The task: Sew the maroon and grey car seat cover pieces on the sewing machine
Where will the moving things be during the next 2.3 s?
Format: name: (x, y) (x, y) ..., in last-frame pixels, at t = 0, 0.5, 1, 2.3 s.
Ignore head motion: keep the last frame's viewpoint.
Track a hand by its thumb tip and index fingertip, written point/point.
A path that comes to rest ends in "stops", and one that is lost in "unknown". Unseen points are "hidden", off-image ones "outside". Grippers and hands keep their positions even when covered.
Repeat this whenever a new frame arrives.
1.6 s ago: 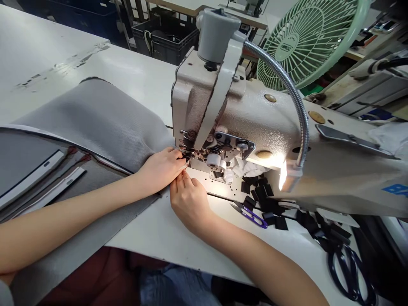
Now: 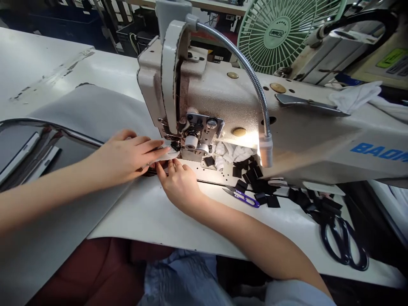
maroon and grey car seat cover: (67, 162) (63, 156) (66, 162) (73, 208)
left hand: (149, 160)/(167, 151) (149, 151)/(166, 150) (140, 144)/(157, 140) unknown
right hand: (164, 174)/(160, 163) (147, 170)/(144, 162) (134, 193)/(129, 184) (149, 193)/(150, 197)

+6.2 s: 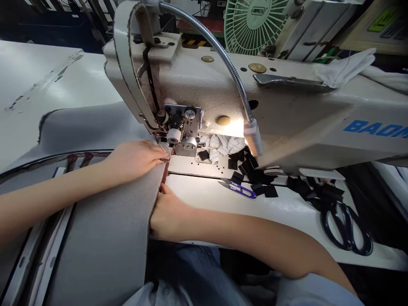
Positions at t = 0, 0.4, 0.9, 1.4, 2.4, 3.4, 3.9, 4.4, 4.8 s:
maroon and grey car seat cover: (83, 208) (85, 212) (83, 211) (82, 217) (86, 214) (80, 215) (67, 213) (78, 227) (86, 226)
left hand: (161, 159)/(169, 159) (164, 156)/(170, 154) (157, 157)/(166, 155) (160, 162)/(169, 156) (159, 157)/(169, 154) (164, 151)/(171, 151) (155, 157)/(164, 150) (157, 162)/(164, 152) (158, 163)/(166, 154)
right hand: (148, 224)/(151, 222) (151, 217)/(154, 221) (147, 224)/(149, 223) (150, 229)/(148, 231) (151, 222)/(148, 224) (151, 214)/(152, 215) (124, 219)/(120, 220) (139, 233)/(135, 231) (148, 241)/(150, 239)

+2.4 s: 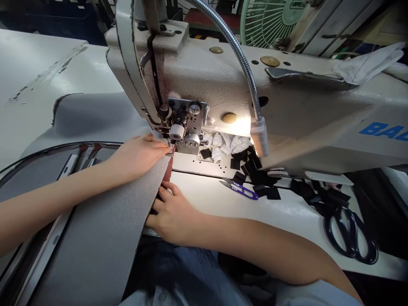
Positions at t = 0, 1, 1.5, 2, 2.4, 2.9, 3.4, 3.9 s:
maroon and grey car seat cover: (86, 208) (80, 209) (67, 206) (78, 221) (86, 220) (90, 214) (86, 213) (86, 222)
right hand: (151, 218)/(148, 221) (150, 211)/(151, 212) (124, 214)/(120, 215) (138, 229)/(135, 227) (146, 238)/(149, 236) (143, 228)/(148, 226) (148, 224)/(152, 225) (146, 220)/(140, 218)

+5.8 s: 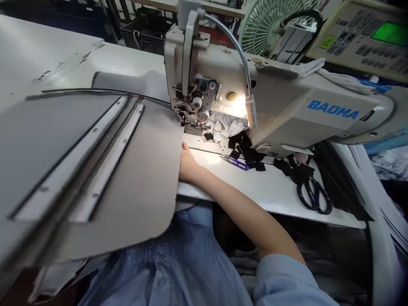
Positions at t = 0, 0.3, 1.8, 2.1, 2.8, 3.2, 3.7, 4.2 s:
maroon and grey car seat cover: (102, 170) hidden (122, 154) (126, 150) (136, 137) (137, 133) (137, 138) (140, 136)

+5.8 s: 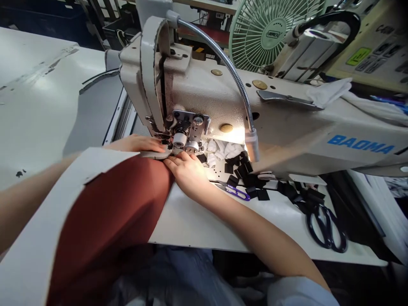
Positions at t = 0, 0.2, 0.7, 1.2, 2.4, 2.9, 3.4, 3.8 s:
maroon and grey car seat cover: (105, 178) (98, 182) (95, 175) (139, 174) (134, 188) (139, 186) (145, 186) (148, 187)
right hand: (171, 165)/(167, 162) (170, 164)/(168, 165) (165, 162)/(166, 163) (168, 161)/(162, 160) (169, 156)/(167, 156) (169, 164)/(169, 166) (176, 171)/(168, 161) (177, 166)/(170, 157)

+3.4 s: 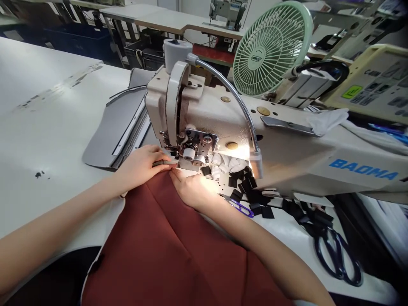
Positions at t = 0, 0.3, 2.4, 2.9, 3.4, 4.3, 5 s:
maroon and grey car seat cover: (150, 196) (153, 196) (112, 192) (105, 187) (107, 184) (106, 180) (113, 177)
right hand: (180, 182)/(173, 171) (182, 177)/(175, 167) (166, 193)/(163, 174) (161, 204)/(160, 182) (161, 188)/(161, 183) (157, 240)/(148, 228) (157, 223)/(150, 210)

